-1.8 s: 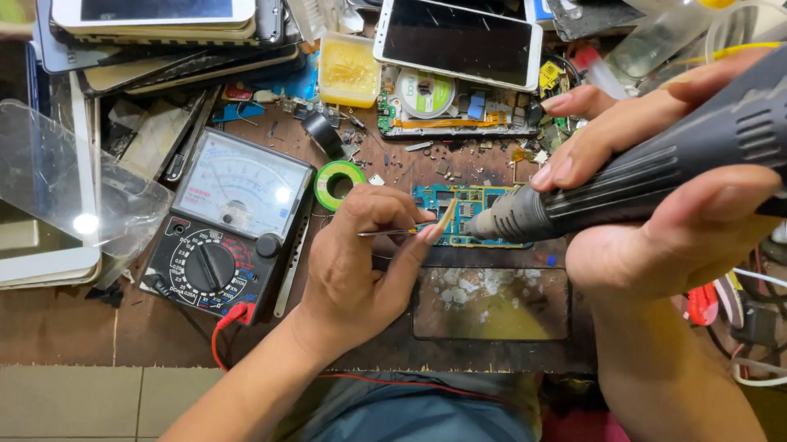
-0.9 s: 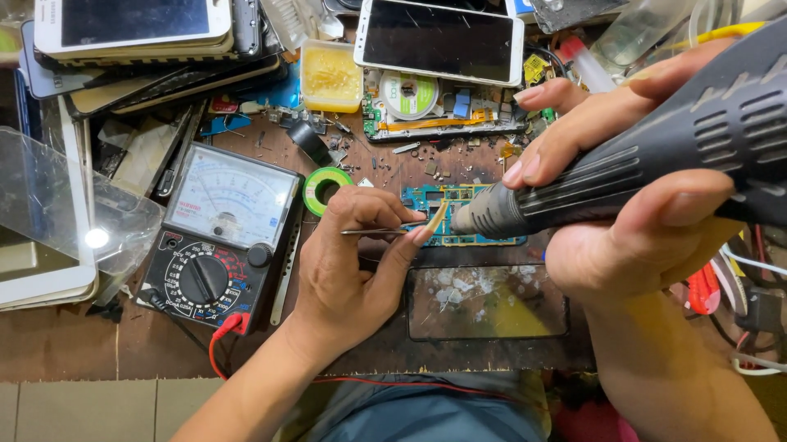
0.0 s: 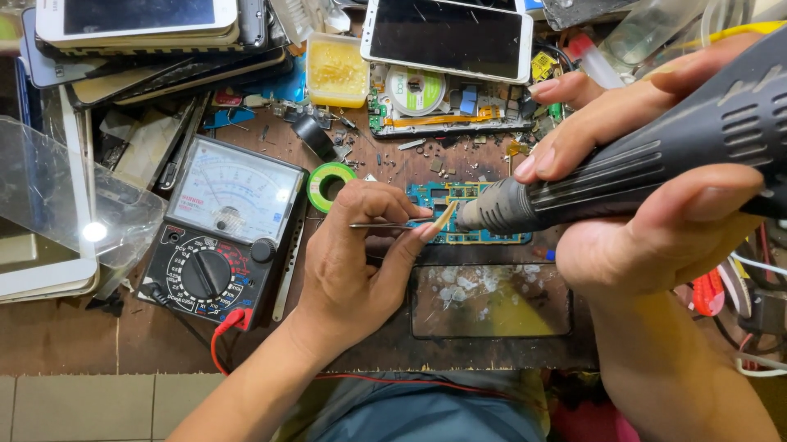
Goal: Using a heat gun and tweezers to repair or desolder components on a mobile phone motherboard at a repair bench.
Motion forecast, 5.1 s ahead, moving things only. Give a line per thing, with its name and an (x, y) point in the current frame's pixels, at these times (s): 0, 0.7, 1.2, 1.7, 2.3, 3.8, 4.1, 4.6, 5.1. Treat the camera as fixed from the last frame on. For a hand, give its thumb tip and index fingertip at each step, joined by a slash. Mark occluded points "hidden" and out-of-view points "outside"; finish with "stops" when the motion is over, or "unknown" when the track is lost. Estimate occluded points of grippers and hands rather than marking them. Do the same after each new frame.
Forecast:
black heat gun: (648, 163) (649, 166) (648, 168) (650, 164) (640, 168) (697, 142) (689, 141) (686, 147) (679, 156)
metal tweezers: (395, 225) (395, 225) (395, 224) (395, 224) (377, 223) stops
left hand: (426, 225)/(398, 220) (425, 226)/(398, 220) (425, 225)/(399, 220) (426, 225)/(398, 223) (416, 220)/(382, 214) stops
right hand: (729, 180)/(675, 71) (739, 187)/(674, 68) (730, 194)/(667, 85) (736, 179)/(667, 76) (705, 189)/(656, 68) (698, 170)/(675, 94) (685, 167)/(661, 81) (701, 166)/(663, 88) (715, 193)/(656, 91)

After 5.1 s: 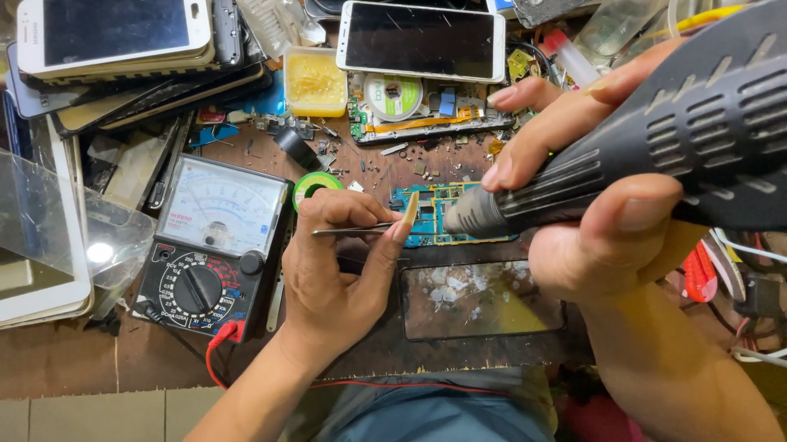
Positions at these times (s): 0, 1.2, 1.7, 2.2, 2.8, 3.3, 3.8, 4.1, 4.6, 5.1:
black heat gun: (627, 150) (589, 157) (594, 156) (601, 153) (599, 153) (602, 155) (604, 154) (604, 155) (605, 146) (691, 116)
right hand: (651, 186)/(608, 87) (647, 173)/(617, 73) (633, 169)/(611, 60) (647, 161)/(617, 71) (650, 167)/(624, 77) (640, 176)/(631, 55) (637, 170)/(607, 87) (648, 175)/(630, 47) (629, 155)/(608, 86) (666, 148)/(621, 70)

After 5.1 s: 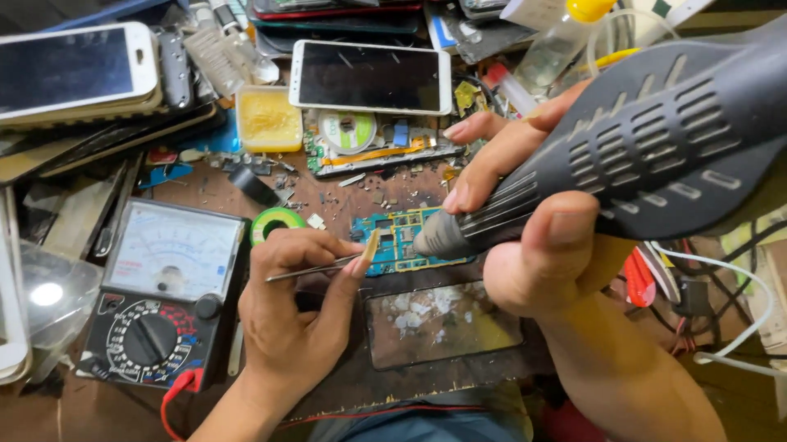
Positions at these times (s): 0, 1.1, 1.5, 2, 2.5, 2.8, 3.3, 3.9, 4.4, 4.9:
black heat gun: (590, 166) (553, 181) (531, 195) (534, 193) (534, 191) (536, 189) (532, 191) (525, 191) (533, 186) (537, 188)
metal tweezers: (317, 268) (317, 270) (324, 268) (325, 268) (325, 267) (324, 266) (312, 275) (291, 276) (294, 275) (300, 275)
left hand: (360, 259)/(320, 262) (360, 262)/(320, 261) (360, 263)/(327, 263) (360, 262)/(327, 261) (361, 262)/(329, 261) (361, 262)/(326, 259) (356, 264)/(315, 269) (337, 263)/(299, 269) (339, 261)/(303, 267) (343, 263)/(306, 268)
right hand: (567, 199)/(536, 121) (559, 206)/(540, 117) (561, 218)/(538, 113) (569, 204)/(542, 99) (562, 205)/(548, 105) (558, 207)/(549, 91) (566, 203)/(545, 104) (548, 217)/(526, 102) (549, 197)/(550, 85) (554, 192)/(555, 94)

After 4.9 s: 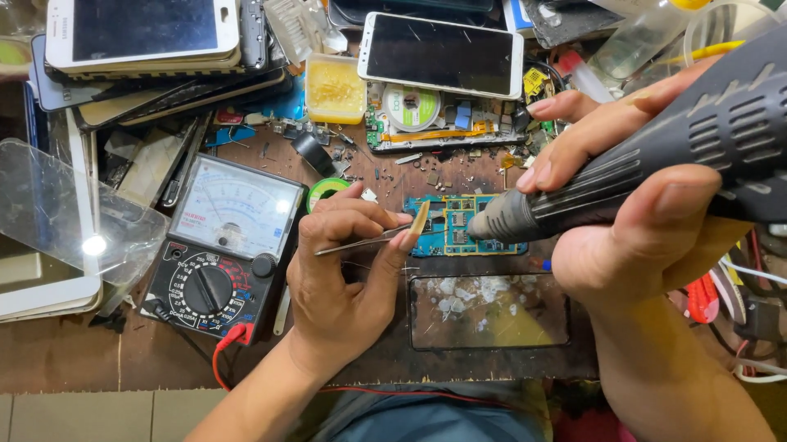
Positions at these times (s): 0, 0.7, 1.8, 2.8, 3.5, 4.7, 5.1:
metal tweezers: (363, 242) (366, 242) (372, 242) (387, 240) (392, 240) stops
left hand: (405, 235)/(371, 236) (406, 234)/(376, 235) (411, 236)/(379, 234) (419, 242)/(391, 234) (422, 242)/(397, 234) (427, 241)/(406, 231) (428, 238)/(404, 234)
right hand: (678, 173)/(673, 72) (667, 194)/(632, 89) (682, 194)/(650, 101) (681, 172)/(654, 80) (684, 184)/(648, 93) (684, 185)/(653, 100) (688, 189)/(646, 98)

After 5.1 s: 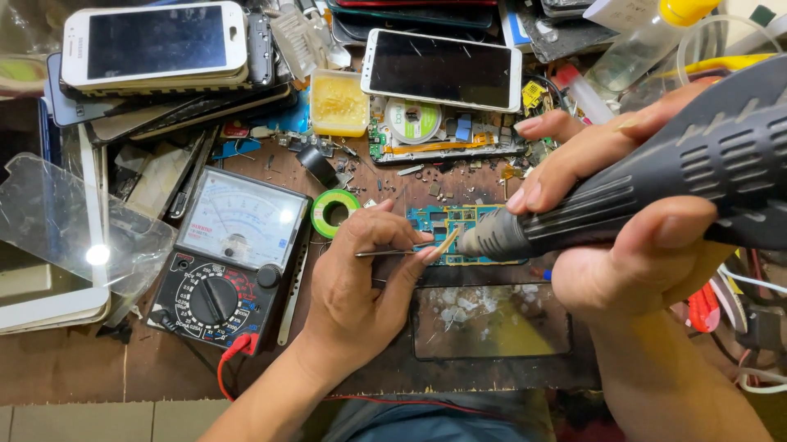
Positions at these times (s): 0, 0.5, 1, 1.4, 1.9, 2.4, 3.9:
black heat gun: (639, 190) (656, 177) (648, 179) (637, 177) (619, 181) (612, 190) (592, 213)
metal tweezers: (400, 252) (400, 252) (400, 254) (398, 247) (396, 244) (398, 251) (360, 252)
left hand: (429, 250)/(406, 245) (429, 248)/(410, 247) (429, 248)/(410, 247) (426, 244)/(408, 240) (424, 239)/(408, 235) (425, 245)/(408, 241) (397, 244)/(373, 242)
right hand: (678, 206)/(639, 116) (688, 192)/(647, 105) (704, 177)/(662, 97) (717, 181)/(676, 111) (690, 186)/(656, 126) (687, 211)/(654, 125) (661, 246)/(615, 129)

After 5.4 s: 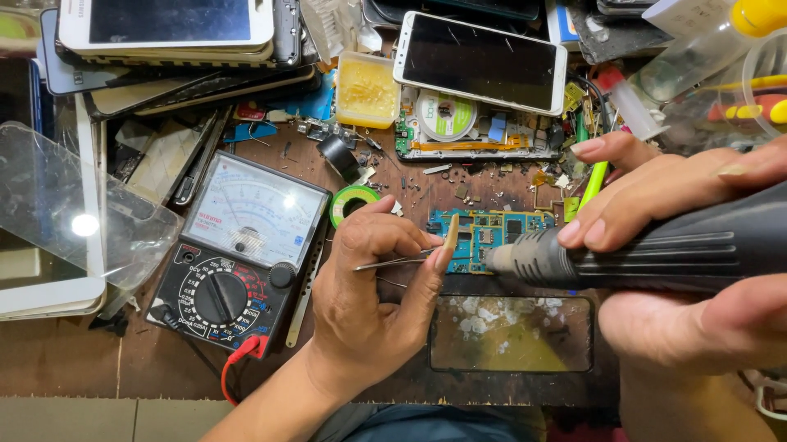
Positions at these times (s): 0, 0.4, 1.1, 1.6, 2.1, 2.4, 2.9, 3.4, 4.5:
black heat gun: (676, 252) (678, 251) (680, 244) (685, 245) (687, 240) (684, 245) (688, 240) (684, 241) (700, 229)
right hand: outside/(724, 171) outside/(722, 169) outside/(711, 174) outside/(729, 172) outside/(733, 154) outside/(727, 165) outside/(741, 144) outside/(724, 165) outside/(750, 155)

